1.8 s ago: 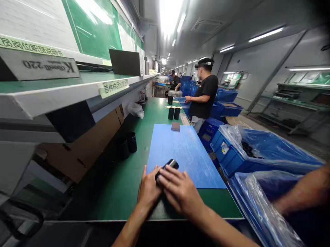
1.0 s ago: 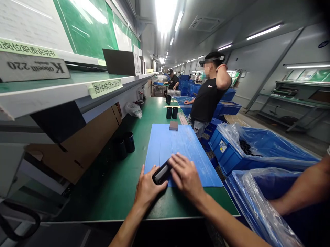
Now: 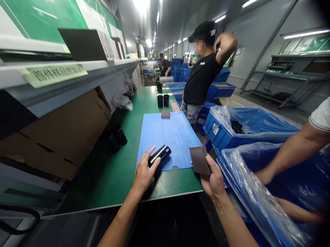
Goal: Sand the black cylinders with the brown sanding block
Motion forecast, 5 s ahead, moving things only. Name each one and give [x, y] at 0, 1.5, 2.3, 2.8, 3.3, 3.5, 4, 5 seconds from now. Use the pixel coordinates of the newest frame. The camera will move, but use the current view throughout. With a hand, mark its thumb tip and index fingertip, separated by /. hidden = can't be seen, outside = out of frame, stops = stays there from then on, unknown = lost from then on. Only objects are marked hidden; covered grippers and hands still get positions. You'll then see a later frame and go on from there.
brown sanding block: [200, 160] [158, 150] [157, 134] [171, 157] [178, 160] [171, 163] [170, 163] [179, 149]
left hand: [159, 158]/[155, 147] [157, 160]/[157, 152] [162, 160]/[158, 151] [161, 160]/[157, 150] [167, 159]/[162, 147] [164, 158]/[163, 149] [162, 157]/[163, 150] [166, 159]/[162, 148]
right hand: [207, 156]/[200, 152] [161, 165]/[151, 153] [160, 144]/[155, 133] [173, 166]/[168, 151] [177, 165]/[175, 151] [169, 167]/[163, 154] [167, 166]/[156, 155] [177, 155]/[174, 142]

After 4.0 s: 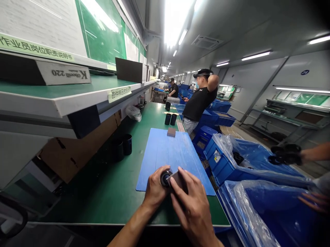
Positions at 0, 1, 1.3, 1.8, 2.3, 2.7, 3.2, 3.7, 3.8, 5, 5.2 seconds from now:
glossy black cylinder: [167, 178] [164, 176] [163, 175] [164, 177] [164, 176] [162, 177] [162, 178] [165, 177] [161, 178] [160, 181] [167, 177]
brown sanding block: [178, 183] [189, 170] [173, 174] [176, 173] [191, 162] [170, 168] [167, 168] [177, 165] [167, 168] [166, 172] [178, 173]
left hand: [167, 176]/[170, 168] [171, 179]/[169, 166] [168, 177]/[169, 167] [172, 181]/[170, 169] [173, 180]/[172, 168] [172, 182]/[169, 172] [174, 184]/[171, 175] [173, 182]/[171, 172] [173, 182]/[171, 173] [175, 184]/[172, 173] [175, 185]/[172, 173]
right hand: [174, 187]/[167, 172] [186, 176]/[185, 162] [174, 189]/[164, 179] [172, 187]/[165, 178] [190, 170]/[189, 152] [176, 181]/[165, 172] [176, 181]/[164, 173] [175, 177]/[165, 168] [174, 181]/[162, 174] [178, 188]/[166, 183] [178, 185]/[166, 181]

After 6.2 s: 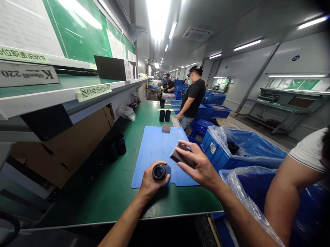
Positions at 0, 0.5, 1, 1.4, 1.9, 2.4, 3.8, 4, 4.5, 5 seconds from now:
glossy black cylinder: [160, 172] [159, 174] [162, 174] [161, 174] [154, 170] [159, 172] stops
brown sanding block: [183, 157] [191, 168] [174, 181] [162, 183] [155, 169] [180, 167] [180, 165] [183, 176] [163, 183] [163, 179]
left hand: [169, 176]/[166, 166] [164, 179]/[157, 167] [166, 182]/[162, 168] [157, 177]/[160, 169] [155, 174]/[158, 169] [163, 179]/[158, 167] [164, 179]/[159, 169] [165, 179]/[159, 167] [161, 178]/[160, 168] [162, 179]/[162, 169]
right hand: [180, 165]/[175, 151] [193, 163]/[189, 155] [172, 184]/[173, 168] [156, 182]/[152, 169] [154, 182]/[149, 170] [181, 161]/[180, 154] [180, 157]/[177, 149] [187, 170]/[185, 161] [161, 181]/[157, 168] [160, 179]/[156, 167]

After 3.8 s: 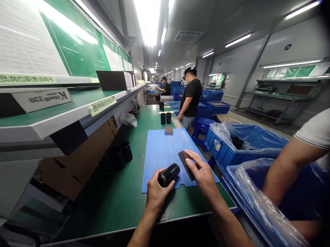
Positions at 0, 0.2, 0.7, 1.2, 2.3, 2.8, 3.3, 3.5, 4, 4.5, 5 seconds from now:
brown sanding block: [187, 165] [192, 176] [173, 185] [172, 181] [174, 166] [171, 163] [173, 177] [174, 181] [177, 167] [175, 163] [175, 180]
right hand: [186, 157]/[182, 150] [195, 169]/[191, 161] [171, 183]/[165, 171] [169, 181]/[164, 170] [174, 176]/[167, 167] [172, 177]/[165, 167] [176, 178]/[170, 165] [177, 181]/[170, 167] [177, 180]/[170, 168] [177, 178]/[171, 167] [178, 183]/[176, 166]

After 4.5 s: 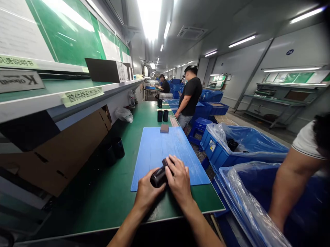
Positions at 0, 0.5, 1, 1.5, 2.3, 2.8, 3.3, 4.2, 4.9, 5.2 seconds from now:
brown sanding block: [167, 165] [166, 183] [159, 190] [166, 180] [200, 174] [167, 170] [169, 164] [163, 182] [165, 181] [172, 170]
right hand: [168, 180]/[163, 169] [169, 186]/[168, 168] [168, 190]/[164, 172] [167, 186]/[163, 169] [210, 169]/[192, 163] [167, 177]/[165, 162] [168, 174]/[164, 162] [164, 191]/[159, 174] [167, 185]/[163, 170] [168, 182]/[164, 168]

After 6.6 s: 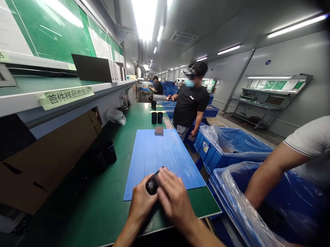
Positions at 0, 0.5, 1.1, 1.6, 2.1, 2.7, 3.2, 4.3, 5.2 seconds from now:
brown sanding block: [160, 177] [157, 191] [166, 172] [162, 176] [180, 170] [181, 170] [180, 170] [163, 174] [168, 166]
left hand: [158, 187]/[158, 175] [158, 187]/[158, 175] [159, 188]/[157, 175] [160, 187]/[158, 176] [160, 188]/[154, 171] [162, 193]/[158, 174] [163, 195]/[159, 175] [158, 187]/[156, 174] [159, 188]/[156, 175]
right hand: [163, 188]/[158, 172] [163, 190]/[157, 174] [165, 186]/[159, 171] [165, 185]/[160, 170] [181, 166]/[182, 155] [174, 170]/[168, 170] [179, 172]/[171, 170] [164, 186]/[158, 171] [167, 183]/[160, 170]

